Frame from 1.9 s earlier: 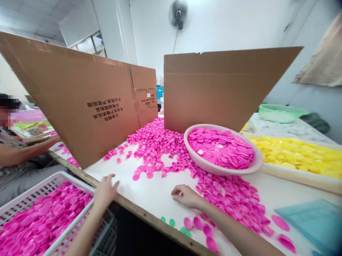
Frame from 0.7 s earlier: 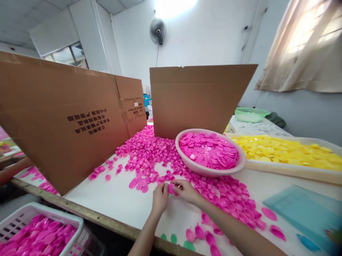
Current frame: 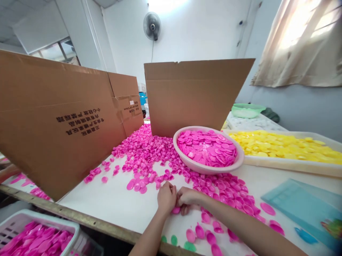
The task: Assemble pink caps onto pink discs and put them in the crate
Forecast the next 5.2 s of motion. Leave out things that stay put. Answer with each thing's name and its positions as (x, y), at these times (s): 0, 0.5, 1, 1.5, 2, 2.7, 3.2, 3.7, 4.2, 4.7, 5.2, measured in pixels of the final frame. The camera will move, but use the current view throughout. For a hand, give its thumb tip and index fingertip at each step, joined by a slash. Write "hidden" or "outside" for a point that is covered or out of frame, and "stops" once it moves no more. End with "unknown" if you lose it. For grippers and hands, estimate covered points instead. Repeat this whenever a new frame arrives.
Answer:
pink disc: (176, 210) (176, 214) (162, 209) hidden hidden hidden hidden hidden hidden hidden hidden
left hand: (173, 187)/(172, 190) (172, 188)/(172, 189) (158, 195)/(158, 204) (116, 199)/(114, 195) (148, 191)/(149, 193) (171, 193)/(171, 196) (172, 191)/(172, 193) (172, 187)/(175, 186) (168, 183)/(171, 192) (70, 211)/(62, 211) (133, 190)/(130, 186)
right hand: (179, 206)/(177, 207) (175, 210)/(179, 214) (164, 207)/(164, 212) (190, 181)/(185, 178) (175, 201)/(172, 194) (176, 195)/(176, 196) (176, 197)/(176, 197) (177, 207)/(176, 211) (168, 194)/(168, 200) (181, 180)/(174, 175) (175, 194)/(172, 192)

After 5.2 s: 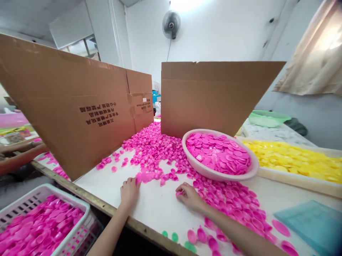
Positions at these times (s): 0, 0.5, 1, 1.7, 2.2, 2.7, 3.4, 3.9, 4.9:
pink disc: (138, 181) (151, 184) (174, 193) (175, 205) (176, 205) hidden hidden hidden hidden
pink cap: (178, 193) (174, 198) (176, 196) (175, 206) (176, 206) hidden hidden hidden hidden
pink disc: hidden hidden hidden hidden hidden hidden (143, 176) (175, 193) (179, 198)
left hand: (139, 182)/(137, 178) (153, 186)/(150, 180) (178, 199)/(174, 192) (175, 185)/(174, 188) (175, 184)/(173, 187) unknown
right hand: (180, 193)/(176, 191) (178, 190)/(175, 188) (177, 194)/(176, 191) (176, 203)/(177, 203) (177, 202)/(177, 201) (186, 187)/(183, 180) (178, 198)/(174, 192) (176, 191)/(175, 190) (179, 197)/(180, 198)

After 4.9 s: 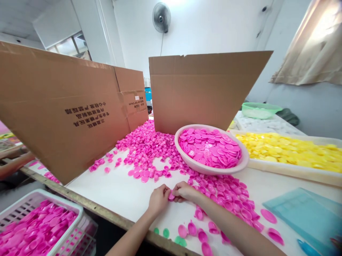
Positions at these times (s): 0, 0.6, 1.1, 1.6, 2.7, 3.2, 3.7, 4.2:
pink disc: (172, 195) (172, 198) (170, 206) (168, 205) hidden hidden hidden hidden
pink cap: (172, 198) (172, 200) (170, 207) (168, 206) hidden hidden hidden hidden
pink disc: hidden hidden hidden hidden hidden hidden (137, 180) (165, 191)
pink cap: hidden hidden hidden hidden hidden (171, 178) (164, 198) (167, 194)
left hand: (168, 191)/(169, 194) (172, 193)/(171, 196) (170, 183)/(169, 183) (169, 181)/(168, 185) (57, 212)/(44, 219) (137, 180)/(138, 172) (140, 183)/(140, 177) (166, 195)/(163, 181)
right hand: (171, 194)/(172, 194) (173, 198)/(173, 195) (172, 205)/(171, 206) (169, 201)/(171, 205) (174, 174)/(169, 164) (171, 179)/(168, 173) (164, 196)/(161, 192) (164, 187)/(164, 187)

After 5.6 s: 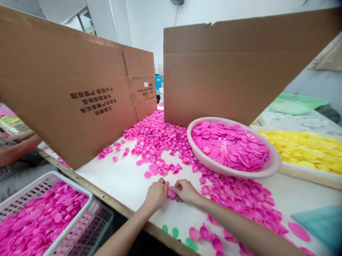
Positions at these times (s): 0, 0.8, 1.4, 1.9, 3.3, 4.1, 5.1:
pink disc: hidden hidden hidden hidden (179, 193) (179, 201) hidden
left hand: (168, 182)/(167, 187) (176, 178)/(172, 184) (177, 181)/(174, 183) (48, 195)/(46, 201) (175, 188)/(175, 192) (177, 181)/(177, 181) (82, 184)/(83, 180)
right hand: (172, 188)/(173, 190) (174, 193)/(176, 193) (175, 194)/(176, 196) (197, 168)/(190, 165) (179, 193)/(180, 189) (178, 200)/(179, 199) (201, 169)/(195, 162)

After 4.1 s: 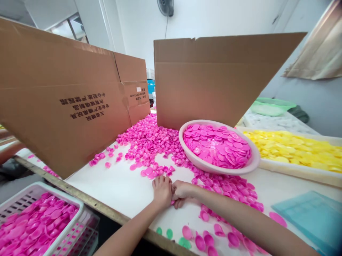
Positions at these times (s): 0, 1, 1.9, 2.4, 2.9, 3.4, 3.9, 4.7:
pink disc: hidden hidden (153, 177) (162, 184) (168, 187) (169, 198) (168, 201) (165, 206)
pink cap: hidden hidden (172, 190) (166, 184) (171, 187) (170, 200) (169, 203) (165, 207)
left hand: (170, 182)/(170, 182) (72, 193)/(73, 188) (154, 180)/(152, 171) (169, 190)/(165, 178) (167, 186)/(166, 187) (168, 193)/(166, 195) (170, 184)/(166, 192) (167, 186)/(165, 190)
right hand: (172, 201)/(172, 200) (192, 170)/(186, 163) (173, 191)/(168, 188) (166, 186)/(163, 178) (167, 189)/(169, 186) (169, 194)/(170, 192) (167, 198)/(169, 198) (165, 197)/(166, 199)

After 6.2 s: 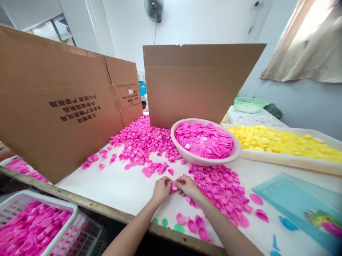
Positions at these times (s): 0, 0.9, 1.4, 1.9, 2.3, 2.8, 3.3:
bunch of pink caps and discs: hidden hidden (130, 160) (130, 160) (124, 157) (146, 157) (159, 172)
left hand: (171, 181)/(172, 184) (173, 176)/(174, 177) (173, 177)/(174, 177) unknown
right hand: (176, 183)/(175, 183) (175, 188)/(181, 193) (174, 188)/(178, 194) (173, 197)/(172, 200) (175, 194)/(174, 195) (176, 194)/(174, 192) (178, 192)/(177, 189)

